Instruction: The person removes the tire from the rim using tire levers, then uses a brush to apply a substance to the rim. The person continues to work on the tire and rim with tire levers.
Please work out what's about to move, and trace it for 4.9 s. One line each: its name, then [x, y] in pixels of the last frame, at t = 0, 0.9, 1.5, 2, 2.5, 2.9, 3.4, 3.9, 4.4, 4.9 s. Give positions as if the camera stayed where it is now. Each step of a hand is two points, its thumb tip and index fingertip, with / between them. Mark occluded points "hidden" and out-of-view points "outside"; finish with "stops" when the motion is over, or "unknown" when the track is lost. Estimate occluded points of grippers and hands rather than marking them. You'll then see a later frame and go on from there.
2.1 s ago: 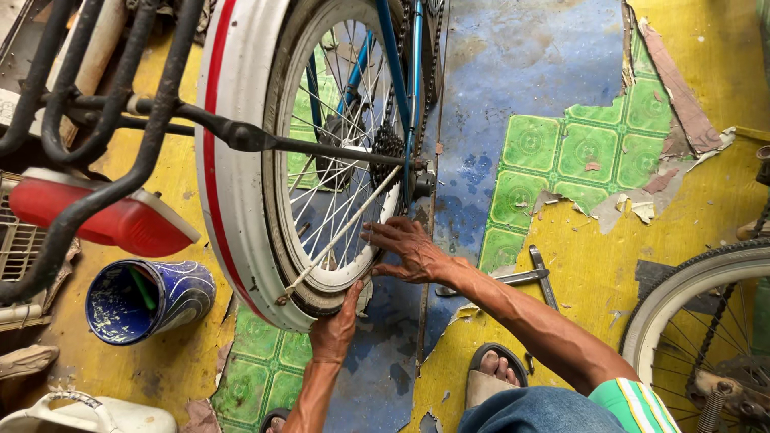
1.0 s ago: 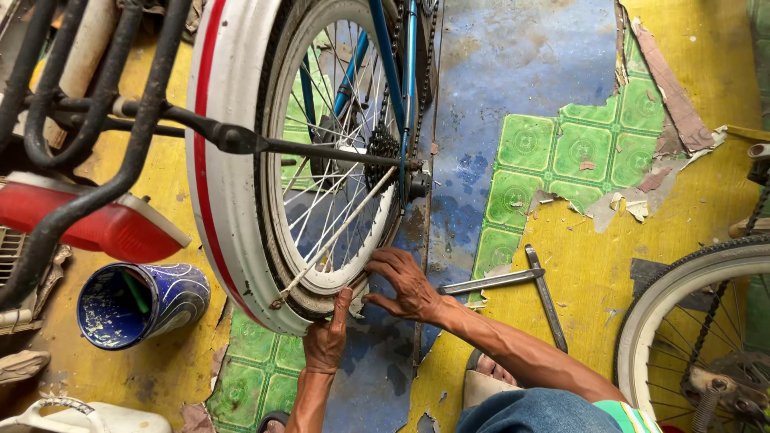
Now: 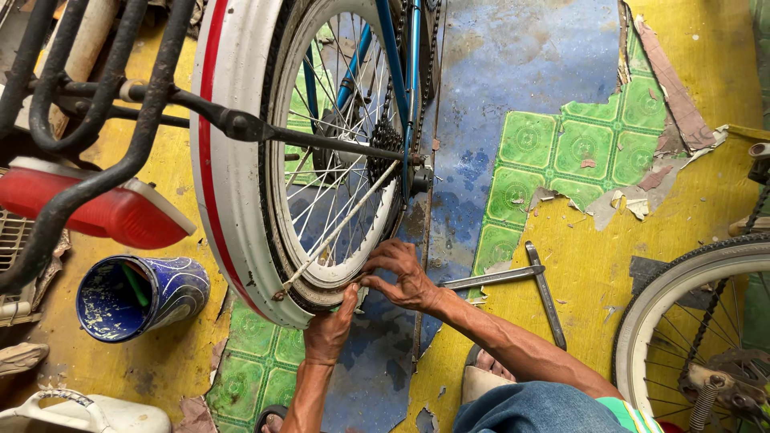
flat metal tire lever: [491, 279] [491, 279] [491, 279] [491, 279] [488, 279] [482, 282] [442, 228] [450, 224] [445, 234] [428, 243]
left hand: [348, 300]/[353, 285] [351, 297]/[349, 281] [322, 286]/[330, 268] [353, 291]/[352, 279] [336, 303]/[339, 286] [337, 295]/[333, 280] [345, 304]/[308, 298] [377, 275]/[368, 258] [383, 270]/[372, 263] [387, 277]/[374, 272]
right hand: [361, 289]/[364, 271] [362, 285]/[365, 272] [354, 277]/[365, 264] [367, 283]/[369, 259] [465, 279]/[460, 263] [466, 279]/[464, 274] [418, 234]/[411, 223] [415, 235]/[418, 229] [411, 243]/[404, 230] [403, 251]/[381, 238]

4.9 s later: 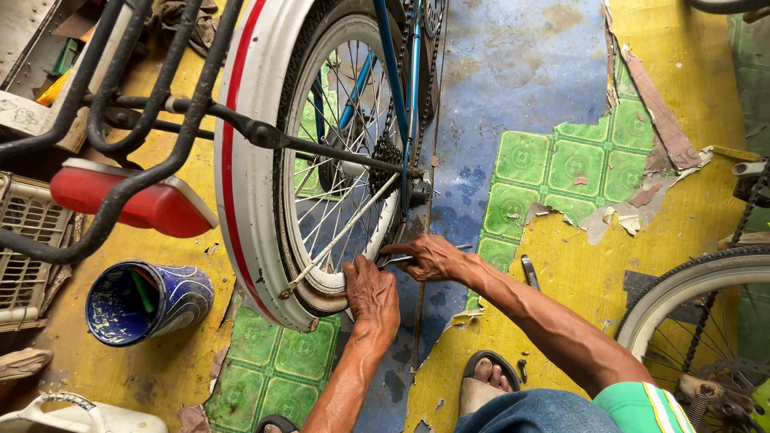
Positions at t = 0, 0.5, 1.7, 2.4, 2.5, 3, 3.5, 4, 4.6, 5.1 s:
flat metal tire lever: [427, 255] [413, 257] [420, 260] [429, 252] [425, 253] [407, 267] [376, 337] [421, 298] [441, 243] [437, 233]
left hand: [387, 289]/[374, 284] [381, 284]/[370, 276] [379, 285]/[367, 275] [350, 290]/[341, 296] [347, 288]/[334, 288] [352, 298]/[333, 288] [338, 301]/[328, 284] [330, 301]/[328, 285] [379, 299]/[374, 266] [383, 290]/[381, 272]
right hand: [403, 264]/[382, 251] [399, 270]/[371, 254] [392, 271]/[379, 255] [397, 269]/[397, 261] [394, 272]/[391, 263] [381, 279]/[380, 274] [362, 330]/[353, 311] [398, 291]/[388, 287] [411, 250]/[416, 245] [413, 248]/[415, 243]

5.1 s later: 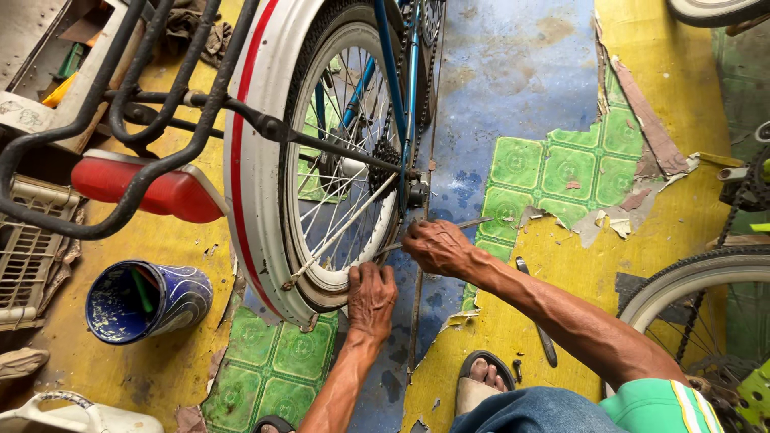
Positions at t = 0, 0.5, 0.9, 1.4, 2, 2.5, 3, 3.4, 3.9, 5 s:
flat metal tire lever: [433, 235] [418, 262] [410, 282] [392, 319] [392, 312] [443, 283] [430, 245] [419, 243] [420, 263] [421, 339]
left hand: [380, 291]/[378, 273] [393, 329]/[388, 316] [345, 298]/[340, 285] [340, 299]/[318, 284] [333, 288]/[293, 273] [409, 329]/[397, 314] [371, 283]/[362, 272] [365, 284]/[358, 278] [352, 295]/[340, 288] [339, 274]/[322, 265]
right hand: [410, 250]/[412, 245] [389, 272]/[394, 269] [383, 288]/[383, 283] [370, 310]/[365, 297] [372, 310]/[370, 304] [419, 277]/[418, 269] [402, 257]/[410, 253] [393, 261]/[398, 259] [395, 273]/[397, 271] [396, 354]/[387, 355]

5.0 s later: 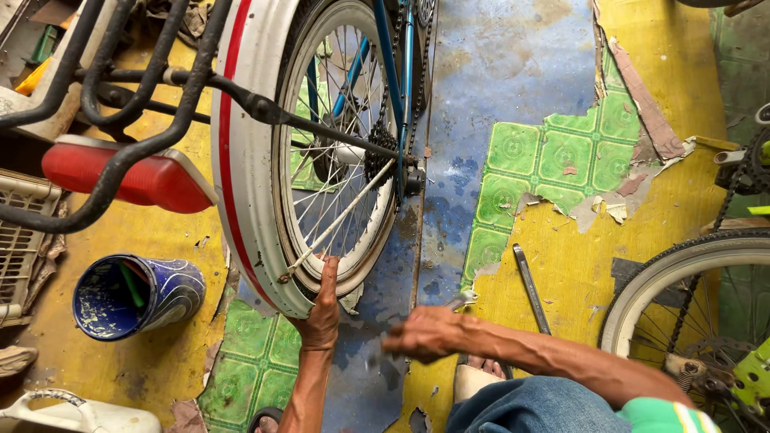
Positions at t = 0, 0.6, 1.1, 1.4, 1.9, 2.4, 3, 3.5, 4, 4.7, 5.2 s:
flat metal tire lever: [419, 327] [435, 301] [415, 235] [409, 227] [408, 223] [406, 222] [403, 230] [400, 298] [378, 328] [402, 295] [403, 267]
left hand: [334, 264]/[316, 255] [352, 295]/[333, 287] [339, 285]/[326, 279] [352, 284]/[336, 278] [348, 287]/[336, 283] [341, 295]/[340, 287] [337, 300]/[341, 285] [341, 302]/[345, 286] [343, 278]/[326, 262] [319, 263]/[318, 259] [380, 313]/[373, 284]
right hand: [394, 343]/[385, 344] [406, 296]/[402, 294] [390, 253]/[385, 246] [381, 253]/[386, 250] [378, 252]/[387, 249] [376, 249]/[386, 249] [375, 250]/[381, 255] [378, 291]/[375, 280] [365, 316]/[357, 310] [381, 292]/[388, 293] [390, 269]/[370, 246]

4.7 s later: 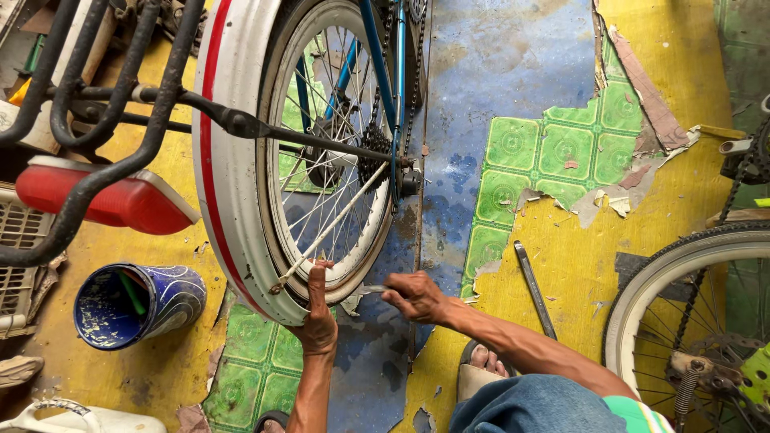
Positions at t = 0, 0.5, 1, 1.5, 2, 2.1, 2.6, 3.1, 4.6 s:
flat metal tire lever: [403, 295] [402, 267] [388, 256] [408, 242] [411, 234] [409, 232] [409, 256] [373, 330] [413, 233]
left hand: [317, 267]/[316, 263] [381, 314]/[373, 285] [360, 278]/[352, 269] [355, 282]/[349, 274] [358, 285]/[348, 273] [359, 285]/[349, 272] [347, 293]/[330, 284] [330, 298]/[330, 279] [371, 312]/[368, 285]
right hand: [381, 293]/[389, 293] [390, 270]/[369, 247] [378, 261]/[362, 248] [387, 249]/[392, 239] [388, 256]/[389, 251] [386, 255]/[390, 251] [376, 271]/[380, 265] [354, 308]/[356, 314] [393, 245]/[393, 240]

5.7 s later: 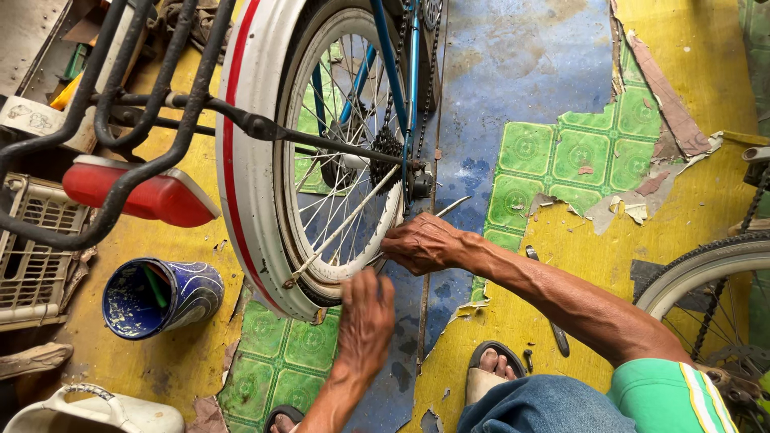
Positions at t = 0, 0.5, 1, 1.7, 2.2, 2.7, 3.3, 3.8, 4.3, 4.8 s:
flat metal tire lever: [419, 231] [412, 228] [407, 234] [420, 300] [398, 323] [396, 318] [401, 305] [393, 290] [431, 257] [436, 227]
left hand: [371, 314]/[379, 279] [350, 291]/[342, 292] [369, 285]/[363, 282] [363, 293]/[359, 283] [352, 298]/[359, 280] [343, 298]/[360, 285] [352, 282]/[343, 268] [331, 278]/[304, 261] [365, 303]/[363, 309] [378, 279]/[370, 264]
right hand: [391, 256]/[395, 252] [382, 256]/[394, 252] [390, 251]/[393, 248] [390, 290]/[401, 293] [381, 300]/[381, 303] [381, 300]/[381, 300] [382, 298]/[382, 296] [377, 290]/[375, 286] [412, 258]/[412, 255] [423, 235]/[416, 231]

